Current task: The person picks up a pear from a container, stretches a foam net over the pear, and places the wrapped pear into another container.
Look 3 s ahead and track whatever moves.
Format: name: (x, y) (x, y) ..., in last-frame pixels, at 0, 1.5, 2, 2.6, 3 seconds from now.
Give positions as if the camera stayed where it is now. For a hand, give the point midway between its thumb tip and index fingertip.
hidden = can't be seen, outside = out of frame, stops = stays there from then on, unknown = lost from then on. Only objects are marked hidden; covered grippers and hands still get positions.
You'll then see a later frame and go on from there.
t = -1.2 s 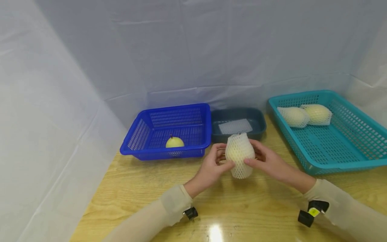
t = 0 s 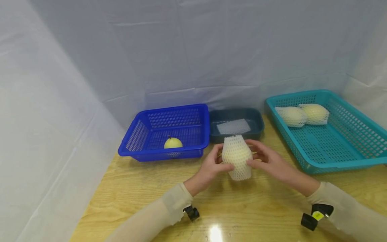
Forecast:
yellow pear in white foam net: (237, 157) (255, 154) (276, 140) (298, 119) (313, 107)
left hand: (225, 153) (242, 154) (262, 157) (292, 152) (297, 150)
right hand: (238, 149) (249, 147) (267, 134) (287, 114) (301, 103)

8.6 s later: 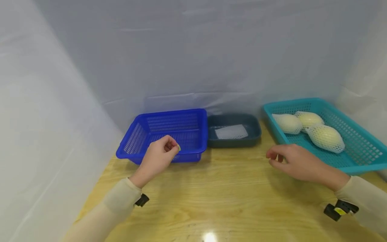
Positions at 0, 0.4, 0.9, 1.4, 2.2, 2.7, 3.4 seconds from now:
left hand: (174, 147) (150, 144) (125, 142) (117, 143) (120, 152) (120, 153) unknown
right hand: (260, 159) (257, 160) (255, 161) (253, 161) (242, 159) (219, 150) unknown

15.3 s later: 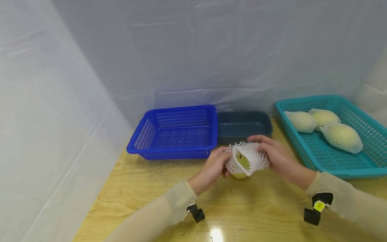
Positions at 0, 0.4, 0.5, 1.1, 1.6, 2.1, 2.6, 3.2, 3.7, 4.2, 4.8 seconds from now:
yellow pear: (241, 168) (241, 168) (241, 168) (241, 168) (241, 168) (241, 168) (242, 165) (242, 156) stops
white foam net: (246, 159) (244, 159) (243, 159) (242, 166) (241, 169) (241, 169) (241, 168) (242, 158) stops
left hand: (228, 153) (225, 155) (225, 155) (223, 159) (222, 160) (223, 157) (235, 168) (235, 156) (233, 155) stops
right hand: (244, 143) (242, 147) (242, 148) (242, 155) (243, 158) (242, 155) (235, 165) (235, 155) (237, 151) (238, 149) (240, 147)

